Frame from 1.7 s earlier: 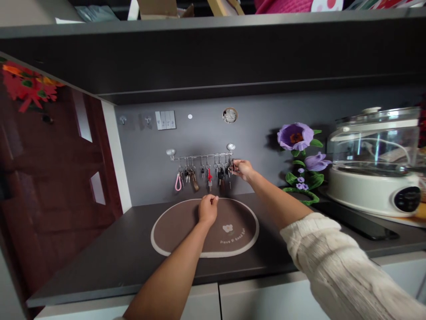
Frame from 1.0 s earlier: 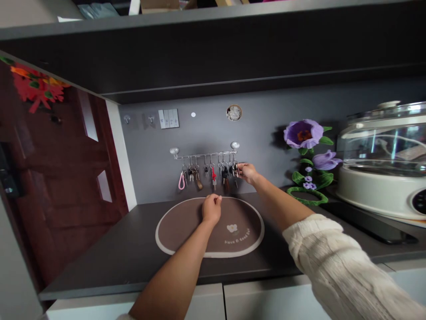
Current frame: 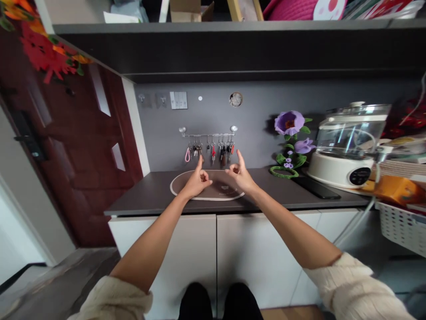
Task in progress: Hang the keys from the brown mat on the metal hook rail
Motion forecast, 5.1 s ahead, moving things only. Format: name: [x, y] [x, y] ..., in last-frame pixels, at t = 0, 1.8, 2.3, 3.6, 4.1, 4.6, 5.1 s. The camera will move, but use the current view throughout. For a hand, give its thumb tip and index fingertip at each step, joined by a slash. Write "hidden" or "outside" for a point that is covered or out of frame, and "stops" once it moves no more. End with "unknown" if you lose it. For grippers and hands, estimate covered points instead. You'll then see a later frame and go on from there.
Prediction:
keys with pink loop strap: [188, 155] [195, 149] [191, 142] [193, 177] hidden hidden hidden
keys with brown leather fob: [199, 151] [207, 154] [203, 150] [192, 183] stops
small black-headed key bunch: [195, 150] [201, 148] [196, 141] [199, 181] stops
keys with red fob: [214, 153] [214, 153] [214, 153] [214, 153] [212, 148] [213, 138] [217, 175]
large black key bunch: [223, 152] [224, 147] [229, 140] [226, 178] stops
keys with orange tag: [232, 149] [230, 147] [233, 140] hidden hidden hidden hidden
left hand: [212, 182]/[200, 158] [205, 147]/[195, 145] [199, 142]/[190, 139] [199, 175]/[196, 170] [200, 171]/[197, 170] [197, 169]/[195, 170] [193, 168]/[191, 171]
right hand: [226, 171]/[236, 152] [220, 146]/[233, 143] [226, 140]/[237, 135] [216, 162]/[219, 158] [207, 150]/[211, 146] [210, 133]/[209, 135] [214, 170]/[215, 167]

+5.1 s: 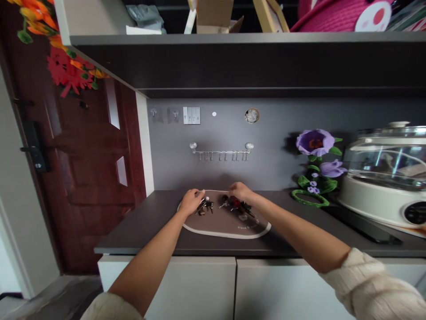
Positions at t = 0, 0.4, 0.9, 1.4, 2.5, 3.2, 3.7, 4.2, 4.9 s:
keys with pink loop strap: hidden [195, 209] [195, 209] [195, 209] [195, 205] [199, 194] [198, 191] [205, 195] [202, 176]
left hand: [204, 190]/[201, 193] [211, 179]/[209, 180] [197, 175]/[196, 197] [204, 180]/[200, 195] [203, 201]/[199, 203] [202, 195]/[200, 194] [202, 191]/[199, 190] [204, 191]/[203, 193] [194, 186]/[195, 191]
right hand: [228, 194]/[229, 191] [232, 182]/[232, 180] [246, 177]/[246, 198] [240, 176]/[240, 195] [212, 192]/[211, 190] [211, 193]/[210, 191] [208, 192]/[208, 193] [212, 185]/[212, 186] [207, 164]/[208, 167]

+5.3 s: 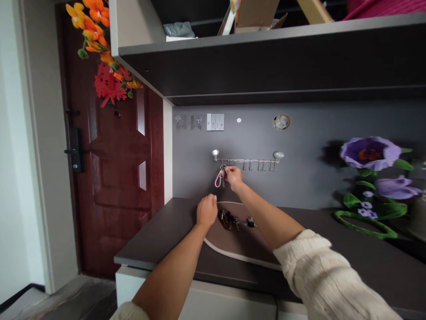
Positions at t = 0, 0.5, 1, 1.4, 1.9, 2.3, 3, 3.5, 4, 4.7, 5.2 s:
keys with brown leather fob: [226, 221] [226, 221] [226, 221] [226, 221] [226, 221] [224, 219] [223, 218] [223, 215] [224, 216] [228, 213] [231, 188]
left hand: [215, 197]/[216, 203] [215, 196]/[215, 203] [214, 197]/[215, 203] [216, 203]/[218, 205] [217, 209]/[219, 210] [216, 208]/[218, 208] [220, 203]/[222, 203] [222, 200]/[223, 198] [220, 198]/[221, 200] stops
right hand: [226, 168]/[224, 169] [225, 170]/[223, 171] [225, 173]/[222, 172] [228, 187]/[227, 184] [229, 208]/[225, 207] [226, 209]/[224, 210] [227, 204]/[225, 207] [228, 196]/[225, 199] [226, 197]/[225, 199] [230, 195]/[230, 198] [233, 174]/[233, 177]

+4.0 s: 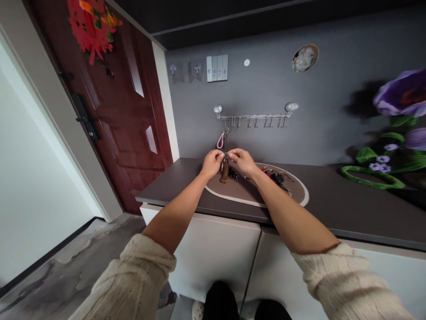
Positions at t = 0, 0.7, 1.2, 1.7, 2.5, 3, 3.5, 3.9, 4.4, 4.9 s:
keys with brown leather fob: [225, 170] [229, 167] [234, 144] [230, 140] [232, 142] stops
right hand: [228, 154]/[228, 155] [232, 151]/[233, 154] [237, 131]/[237, 134] [233, 127]/[233, 127] [233, 132]/[234, 133] [237, 140]/[238, 138] [233, 164]/[234, 164] [232, 171]/[235, 171] [228, 169]/[231, 170] [231, 168]/[231, 170]

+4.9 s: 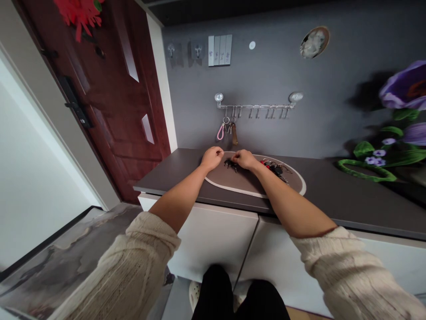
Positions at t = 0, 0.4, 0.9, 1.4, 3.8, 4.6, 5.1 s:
small black-headed key bunch: [230, 163] [229, 160] [229, 156] [231, 152] [238, 126] stops
right hand: [231, 160]/[231, 161] [233, 153]/[232, 155] [232, 148]/[231, 150] [233, 148]/[234, 150] [243, 123]/[241, 123] [243, 150]/[242, 151] [239, 164]/[235, 165]

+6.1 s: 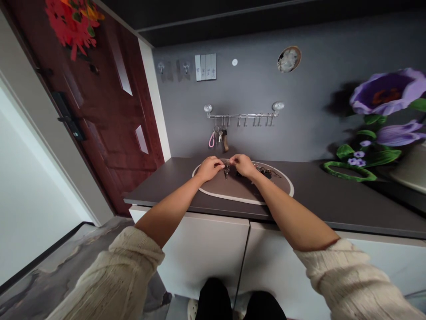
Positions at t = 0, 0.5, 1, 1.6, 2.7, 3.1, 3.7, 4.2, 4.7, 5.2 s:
small silver key bunch: [226, 168] [225, 165] [223, 162] [222, 162] [221, 160] [224, 159] [231, 135] [230, 133] [232, 135] [232, 136]
left hand: [224, 166]/[224, 167] [225, 163]/[225, 165] [221, 159]/[222, 160] [219, 157]/[221, 157] [221, 155]/[221, 157] [220, 156]/[221, 158] [221, 160]/[222, 163] stops
right hand: [231, 162]/[229, 164] [229, 157]/[228, 160] [228, 159]/[228, 160] [225, 161]/[224, 159] [225, 158]/[224, 159] [228, 153]/[229, 155] [233, 129]/[233, 129] [232, 126]/[231, 126] [232, 130]/[233, 131] [238, 135]/[238, 134]

